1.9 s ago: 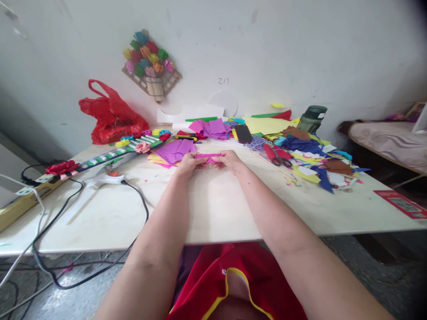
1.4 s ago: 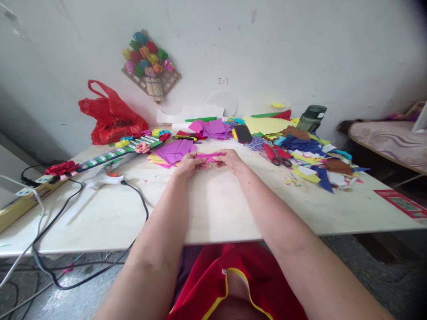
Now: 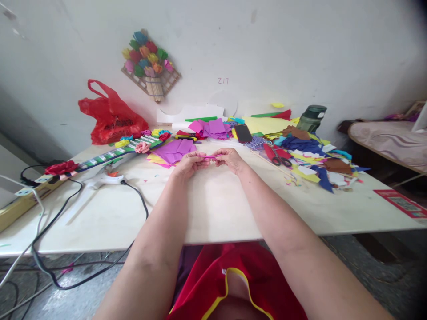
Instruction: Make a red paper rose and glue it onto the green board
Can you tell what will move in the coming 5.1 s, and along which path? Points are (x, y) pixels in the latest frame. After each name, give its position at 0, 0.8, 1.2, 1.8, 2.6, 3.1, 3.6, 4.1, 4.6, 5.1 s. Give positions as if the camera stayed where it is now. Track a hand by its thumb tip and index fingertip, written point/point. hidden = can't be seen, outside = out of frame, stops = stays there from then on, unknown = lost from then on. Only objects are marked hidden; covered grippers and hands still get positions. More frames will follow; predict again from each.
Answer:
left hand: (204, 159)/(205, 155) (204, 160)/(205, 155) (202, 161)/(204, 155) (196, 153)/(198, 155) (211, 157)/(202, 165) (211, 158)/(204, 164) (210, 155)/(205, 162) (213, 155)/(207, 162) (211, 153)/(204, 165) (208, 150)/(206, 163)
right hand: (213, 158)/(213, 155) (211, 156)/(213, 155) (209, 158)/(213, 156) (210, 159)/(214, 156) (211, 155)/(216, 160) (210, 156)/(217, 160) (213, 150)/(214, 158) (210, 152)/(214, 159) (213, 150)/(218, 157) (215, 150)/(221, 157)

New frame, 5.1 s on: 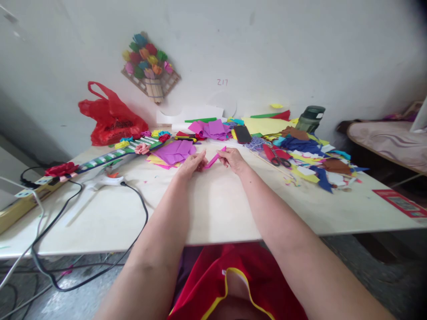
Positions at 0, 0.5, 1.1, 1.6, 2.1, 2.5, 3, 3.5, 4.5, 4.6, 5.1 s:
left hand: (207, 151)/(206, 164) (216, 157)/(209, 164) (219, 160)/(211, 164) (219, 159)/(213, 164) (221, 159)/(215, 164) (222, 160)/(216, 164) (218, 158)/(213, 163) (221, 162)/(212, 167) (210, 152)/(203, 159) (207, 150)/(202, 158) (201, 147)/(198, 158)

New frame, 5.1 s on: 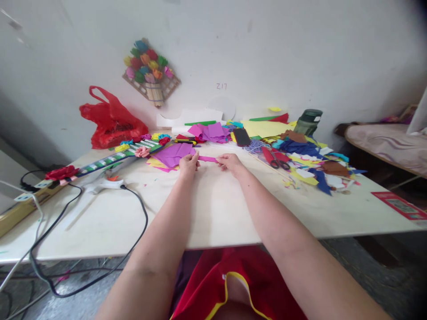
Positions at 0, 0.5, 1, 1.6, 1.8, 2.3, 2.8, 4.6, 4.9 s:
narrow folded pink paper strip: (208, 159) (207, 157) (219, 157) stops
left hand: (201, 150)/(197, 161) (193, 149)/(193, 154) (156, 162)/(153, 159) (152, 164)/(151, 162) unknown
right hand: (215, 159)/(216, 161) (218, 160)/(215, 158) (226, 161)/(224, 160) (188, 174)/(186, 175) (182, 174)/(179, 175) (176, 171)/(174, 165) (172, 161)/(171, 163) unknown

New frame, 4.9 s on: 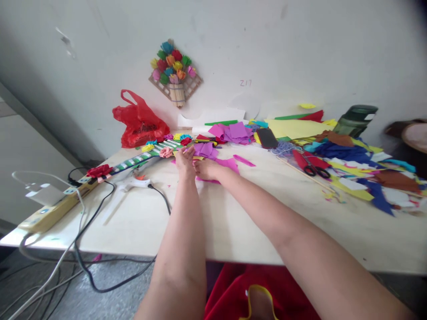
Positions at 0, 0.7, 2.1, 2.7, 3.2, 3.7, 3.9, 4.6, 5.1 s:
pink paper square: (204, 164) (221, 159) (224, 150) (231, 154) (230, 158) (228, 166) stops
left hand: (183, 150)/(185, 147) (196, 154)/(196, 151) (222, 156)/(211, 145) (219, 156)/(219, 152) (211, 151)/(215, 148) (223, 152)/(222, 154) (225, 154)/(225, 155) (229, 165)/(224, 156) (227, 161)/(221, 165)
right hand: (194, 172)/(194, 172) (235, 149)/(229, 150) (244, 146)/(239, 147) (238, 155)/(241, 149) (240, 153)/(242, 146) (233, 158)/(233, 148) (234, 156)/(234, 149) (236, 160)/(234, 152) (233, 159)/(233, 158)

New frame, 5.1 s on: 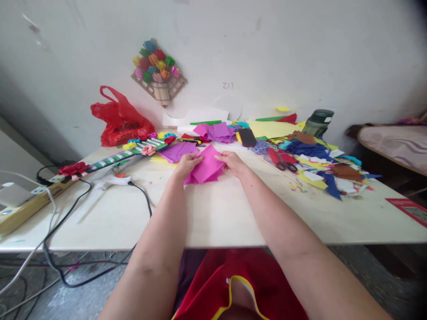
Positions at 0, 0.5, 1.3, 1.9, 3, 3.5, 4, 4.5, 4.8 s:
pink paper square: (208, 164) (209, 168) (208, 177) (208, 178) (209, 175) (208, 171) stops
right hand: (214, 156)/(213, 156) (213, 161)/(216, 161) (213, 165)/(214, 165) (211, 167)/(214, 167) (213, 164)/(213, 162) (214, 164)/(214, 160) (215, 162)/(213, 158) (219, 162)/(213, 158) (217, 156)/(215, 158)

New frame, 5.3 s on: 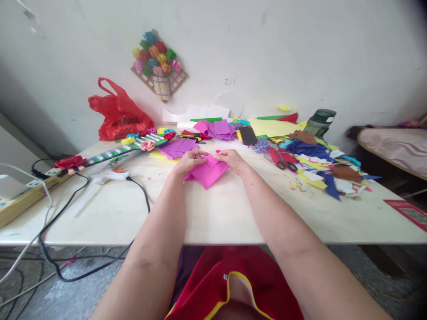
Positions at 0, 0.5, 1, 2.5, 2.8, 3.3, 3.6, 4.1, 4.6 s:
pink paper square: (209, 171) (209, 171) (209, 172) (211, 160) stops
left hand: (209, 161)/(209, 155) (210, 163)/(208, 160) (210, 163)/(207, 161) (207, 151)/(202, 154) stops

